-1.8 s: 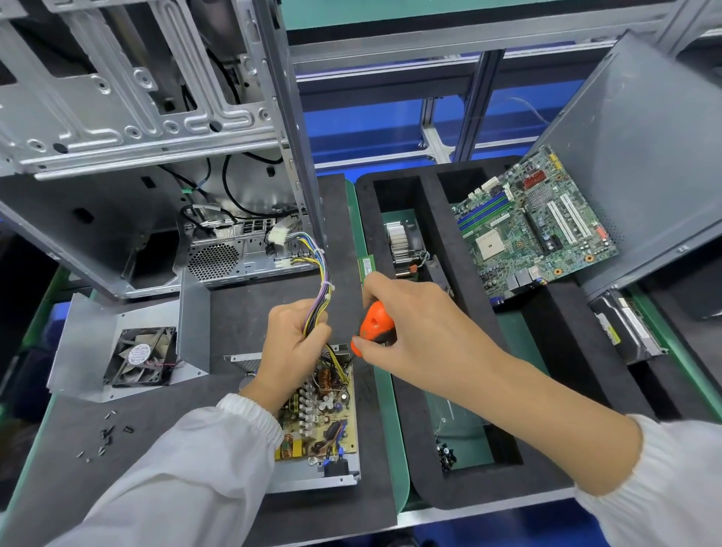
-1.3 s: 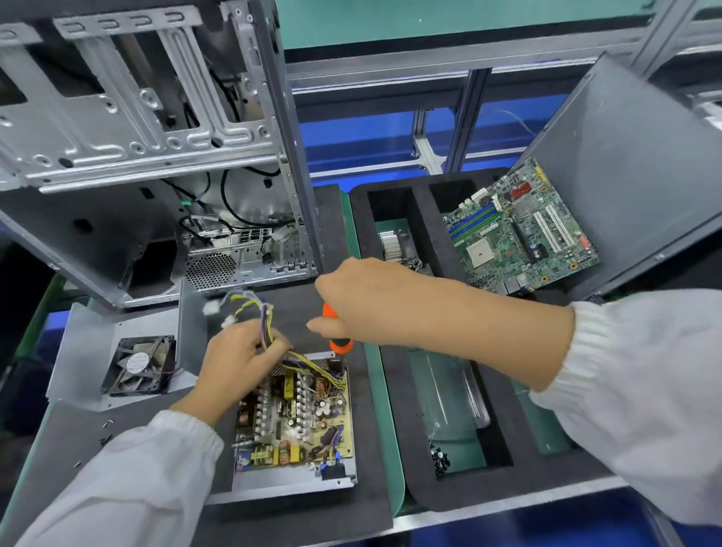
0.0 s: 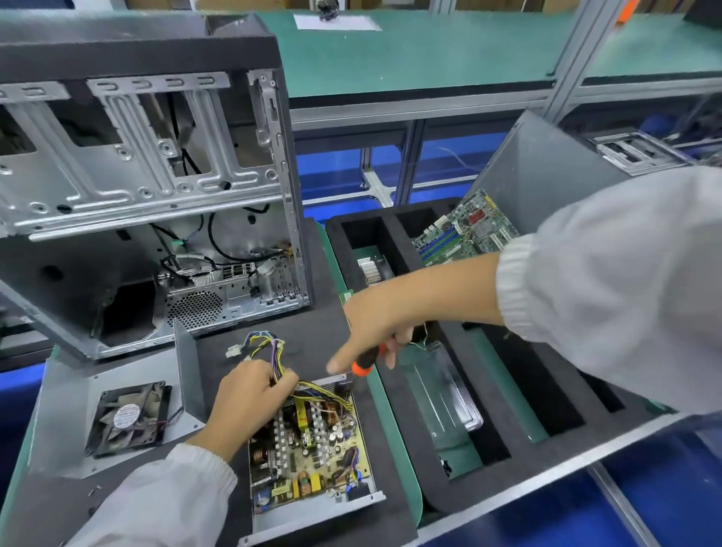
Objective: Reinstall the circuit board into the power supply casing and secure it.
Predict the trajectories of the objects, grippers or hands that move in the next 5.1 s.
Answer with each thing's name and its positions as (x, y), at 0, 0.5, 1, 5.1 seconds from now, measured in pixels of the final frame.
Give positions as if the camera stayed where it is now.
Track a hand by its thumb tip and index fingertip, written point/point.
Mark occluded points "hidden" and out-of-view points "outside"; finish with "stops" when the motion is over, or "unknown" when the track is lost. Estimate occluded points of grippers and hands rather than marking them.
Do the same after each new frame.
orange and black screwdriver: (363, 363) (353, 379) hidden hidden
left hand: (288, 373)/(261, 392) (289, 372)/(262, 392) (288, 371)/(263, 393) (359, 391)/(370, 373)
right hand: (328, 364)/(375, 352) (358, 365)/(338, 352) (345, 354)/(322, 346) unknown

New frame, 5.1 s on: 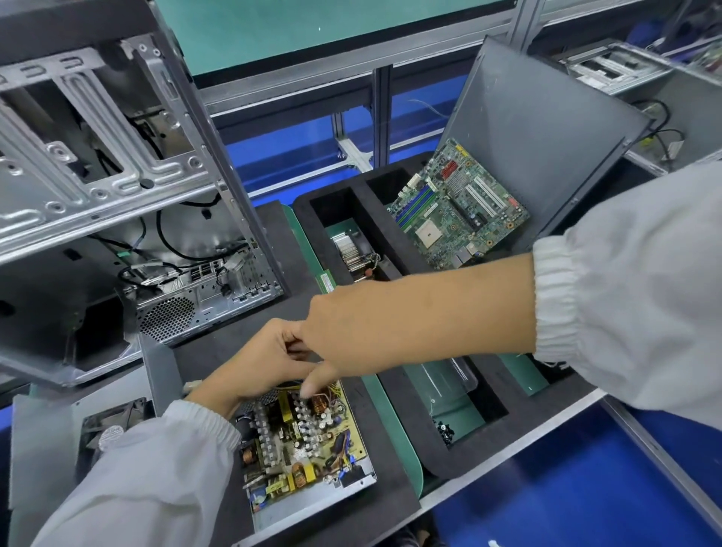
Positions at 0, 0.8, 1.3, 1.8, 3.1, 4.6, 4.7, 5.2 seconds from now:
orange and black screwdriver: hidden (361, 332) (324, 272) (140, 382) (181, 414) (170, 416) (159, 421) (147, 497)
left hand: (336, 377)/(341, 359) (334, 351)/(342, 340) (309, 324)/(302, 345) (168, 373)/(175, 395) (232, 435)/(229, 420) (215, 430)/(218, 434) (202, 447)/(201, 452) (68, 541)/(73, 523)

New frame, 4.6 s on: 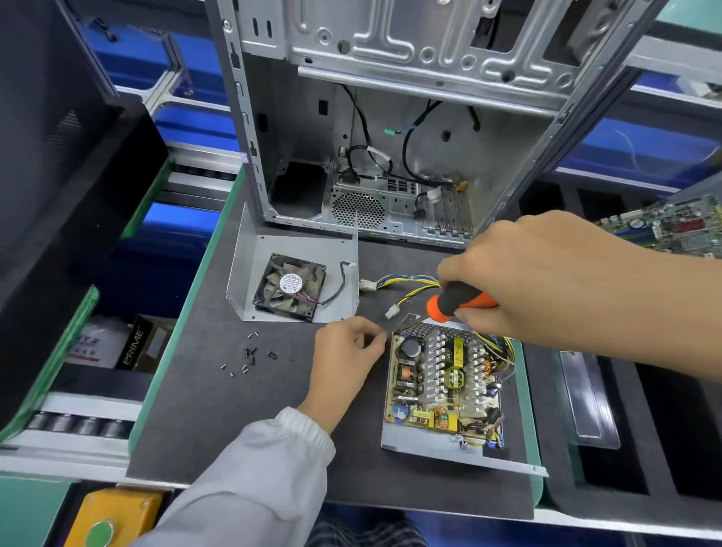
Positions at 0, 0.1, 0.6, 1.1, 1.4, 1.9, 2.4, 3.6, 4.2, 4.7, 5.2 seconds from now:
orange and black screwdriver: (442, 306) (435, 305) (364, 358) (340, 386) (349, 397) (496, 356) (473, 358) (504, 355) (505, 369) (504, 366) (484, 369)
yellow power supply circuit board with wires: (447, 381) (447, 381) (447, 381) (447, 381) (447, 381) (446, 389) (439, 387) (470, 396) (473, 412) (462, 409) (447, 414)
grey metal power supply casing base: (449, 395) (449, 395) (449, 395) (449, 395) (449, 395) (450, 406) (444, 400) (466, 407) (468, 420) (463, 420) (472, 430)
left hand: (380, 333)/(383, 338) (367, 340)/(369, 345) (242, 345)/(258, 335) (227, 330)/(268, 333) (248, 340)/(285, 333) (414, 348)/(393, 361) (420, 354)/(403, 357) (430, 314)/(416, 333) (437, 334)/(434, 344) (401, 293)/(447, 326) (382, 322)/(425, 348)
right hand: (446, 304)/(452, 285) (440, 304)/(447, 286) (367, 366)/(371, 347) (354, 405)/(350, 390) (366, 427)/(356, 409) (471, 366)/(490, 375) (456, 366)/(493, 386) (504, 365)/(525, 368) (505, 381)/(539, 389) (501, 385)/(537, 402) (480, 381)/(517, 397)

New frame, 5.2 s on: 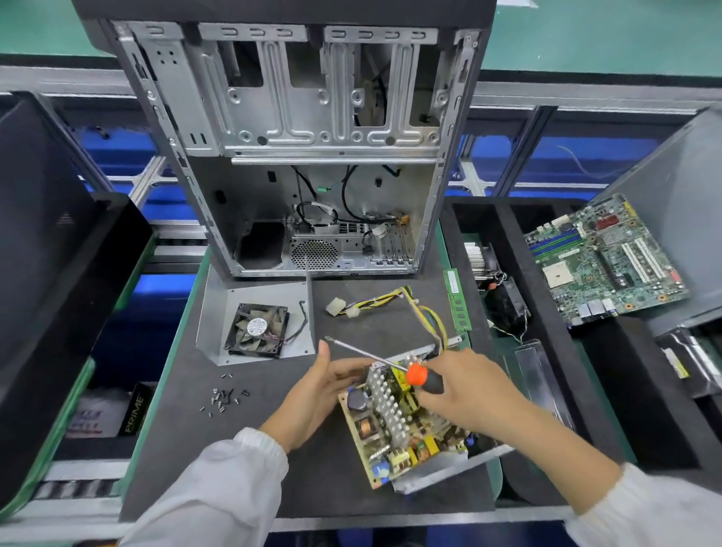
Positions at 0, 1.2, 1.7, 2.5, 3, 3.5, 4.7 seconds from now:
orange and black screwdriver: (416, 373) (407, 366) (407, 341) (467, 224) (485, 238) (482, 259) (404, 399)
yellow power supply circuit board with wires: (403, 422) (356, 419) (352, 402) (405, 253) (430, 266) (435, 296) (381, 438)
grey metal power supply casing base: (429, 434) hidden hidden (404, 337) (399, 339) (385, 332) (381, 332)
right hand: (416, 385)/(444, 393) (382, 389)/(388, 398) (377, 361)/(395, 377) (438, 236)/(466, 264) (464, 248)/(493, 277) (464, 273)/(496, 298) (392, 404)/(414, 417)

